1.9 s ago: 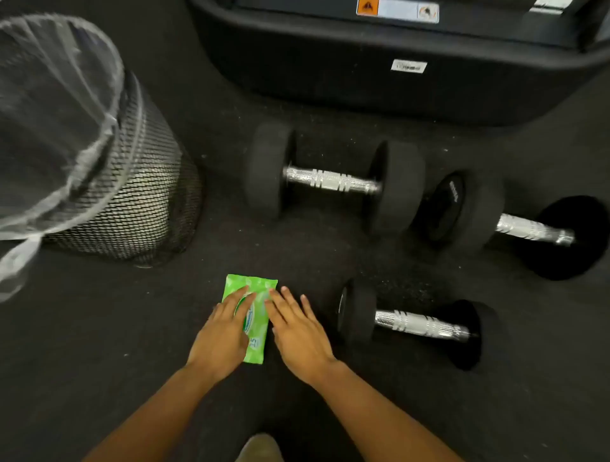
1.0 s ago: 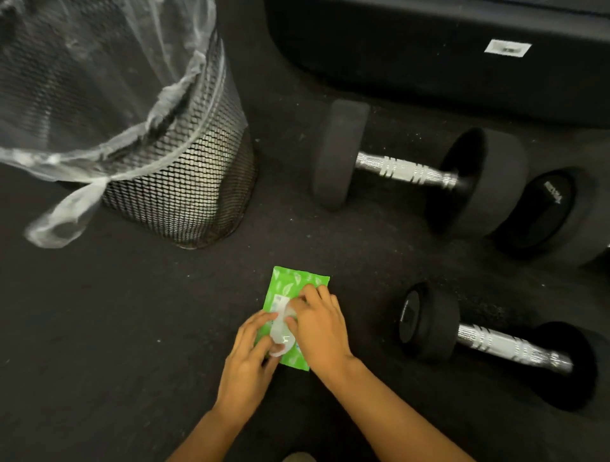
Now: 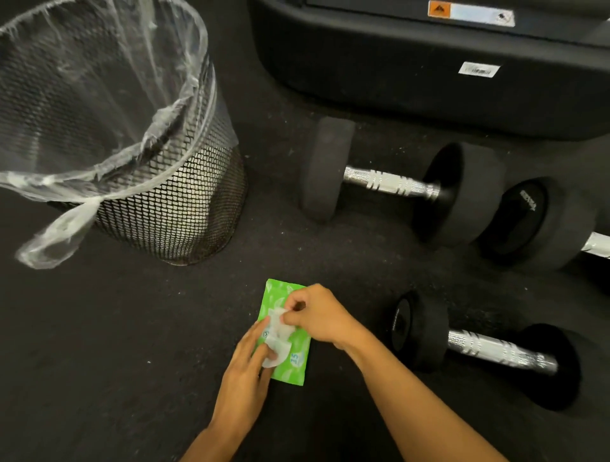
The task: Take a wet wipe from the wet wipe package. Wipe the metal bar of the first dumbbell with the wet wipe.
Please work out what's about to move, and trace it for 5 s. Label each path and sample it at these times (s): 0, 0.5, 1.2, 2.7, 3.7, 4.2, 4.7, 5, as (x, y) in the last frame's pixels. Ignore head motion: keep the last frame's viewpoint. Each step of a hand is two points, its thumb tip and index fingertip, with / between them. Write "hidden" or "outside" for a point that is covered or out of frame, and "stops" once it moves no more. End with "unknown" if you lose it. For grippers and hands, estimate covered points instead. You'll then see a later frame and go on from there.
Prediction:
green wet wipe package: (284, 331) (288, 327) (312, 250) stops
white wet wipe: (280, 322) (330, 277) (358, 168) (359, 178) (356, 184) (352, 180) (361, 175) (353, 173)
left hand: (275, 373)/(278, 357) (290, 325)/(276, 288) (354, 175)/(354, 125) (355, 180)/(356, 124) (355, 179)/(353, 128) (353, 179)/(351, 128) (352, 180)/(353, 127) (354, 178)/(356, 125)
right hand: (282, 317)/(280, 317) (325, 268)/(315, 269) (358, 166)/(351, 168) (362, 170)/(352, 167) (365, 197)/(355, 175) (358, 189)/(351, 174) (365, 175)/(356, 173) (361, 171)/(350, 167)

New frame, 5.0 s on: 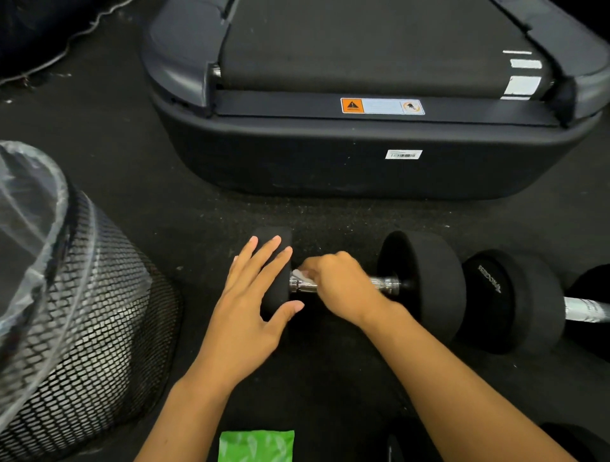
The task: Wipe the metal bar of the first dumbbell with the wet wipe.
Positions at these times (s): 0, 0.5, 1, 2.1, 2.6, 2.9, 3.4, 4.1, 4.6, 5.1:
right hand: (310, 274)/(298, 270) (307, 273)/(299, 273) (309, 268)/(297, 267) (308, 293)/(298, 275) (307, 300)/(297, 274) (313, 277)/(298, 265) (319, 269)/(307, 267) (321, 295)/(310, 275) (317, 289)/(307, 271) (314, 295)/(297, 275)

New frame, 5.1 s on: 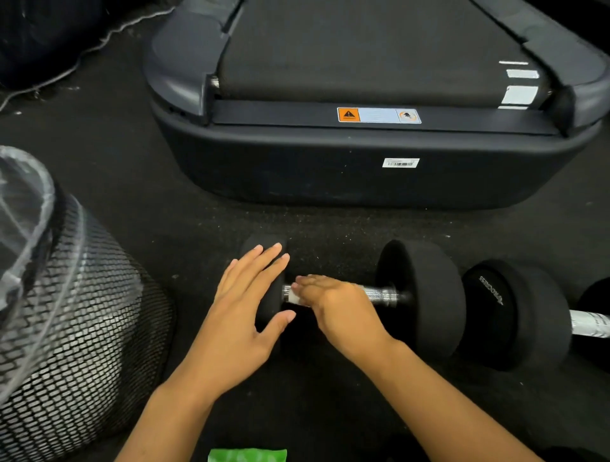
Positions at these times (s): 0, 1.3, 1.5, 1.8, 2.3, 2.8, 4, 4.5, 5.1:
white wet wipe: (295, 295) (307, 287) (301, 285) (304, 291) (303, 295) (340, 306) (345, 292) (354, 296) (359, 292)
left hand: (297, 312)/(291, 250) (296, 309)/(291, 249) (296, 308)/(290, 249) (297, 307)/(291, 249) (296, 305)/(289, 247) (342, 329)/(347, 285) (337, 307)/(353, 282) (348, 308)/(361, 283) (355, 299)/(365, 282)
right hand: (309, 305)/(292, 284) (317, 288)/(304, 283) (315, 286)/(297, 276) (316, 292)/(298, 277) (324, 317)/(306, 288) (342, 311)/(332, 293) (398, 289)/(409, 248) (403, 287)/(421, 244) (406, 282)/(418, 245)

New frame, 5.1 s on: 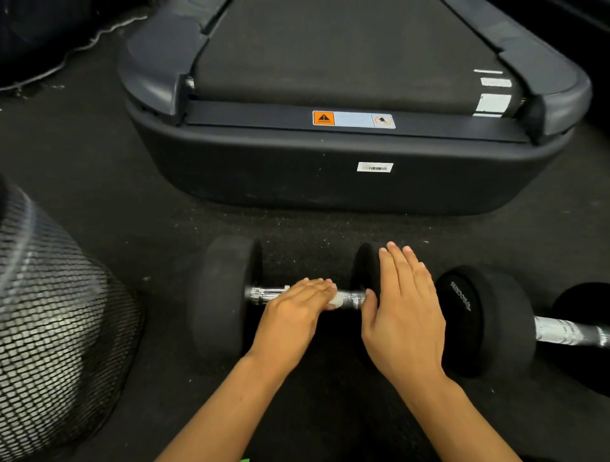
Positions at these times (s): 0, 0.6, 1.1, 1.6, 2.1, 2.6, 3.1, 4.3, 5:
white wet wipe: (330, 297) (331, 284) (318, 291) (322, 304) (327, 300) (332, 291) (314, 288) (336, 297) (310, 300)
left hand: (325, 304)/(336, 286) (322, 282)/(328, 281) (306, 291)/(324, 280) (310, 308)/(327, 291) (318, 306)/(331, 285) (321, 290)/(339, 272) (304, 284)/(315, 265) (326, 304)/(337, 283) (293, 320)/(309, 287)

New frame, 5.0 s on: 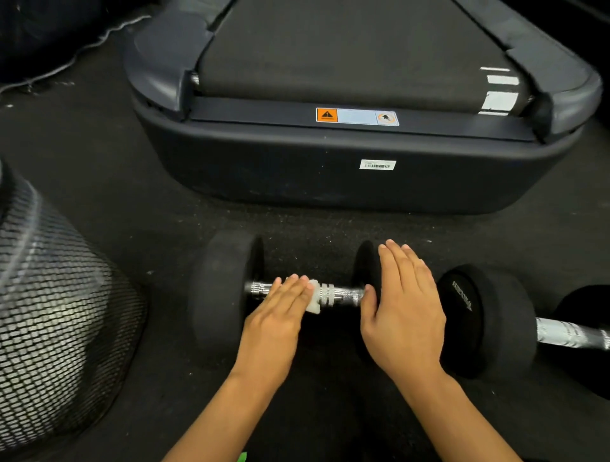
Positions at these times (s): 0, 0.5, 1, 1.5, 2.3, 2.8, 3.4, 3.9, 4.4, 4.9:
white wet wipe: (310, 296) (324, 289) (328, 291) (317, 286) (333, 288) (309, 293) (318, 300) (321, 289) (330, 288) (356, 276)
left hand: (293, 316)/(309, 283) (309, 309)/(325, 279) (308, 311)/(323, 283) (307, 305)/(318, 283) (319, 303)/(331, 284) (299, 309)/(307, 284) (307, 304)/(317, 286) (305, 305)/(322, 281) (323, 289)/(335, 276) (358, 278)/(348, 290)

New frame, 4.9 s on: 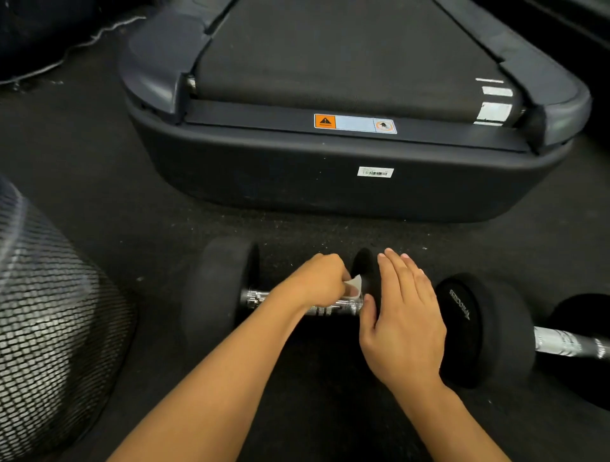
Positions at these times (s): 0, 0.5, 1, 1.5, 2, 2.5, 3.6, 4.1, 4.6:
white wet wipe: (353, 285) (356, 293) (342, 307) (356, 301) (355, 291) (349, 309) (340, 308) (353, 306) (292, 326)
left hand: (355, 287)/(345, 299) (355, 289)/(357, 299) (340, 319)/(343, 294) (343, 308)/(355, 292) (355, 282)/(350, 293) (340, 316)/(349, 295) (334, 315)/(343, 295) (343, 321)/(356, 296) (313, 342)/(302, 277)
right hand: (371, 291)/(385, 255) (371, 292)/(386, 255) (370, 291)/(384, 255) (371, 290)/(385, 254) (371, 294)/(384, 257) (372, 292)/(385, 255) (371, 291)/(383, 254) (370, 290)/(381, 258) (304, 330)/(299, 322)

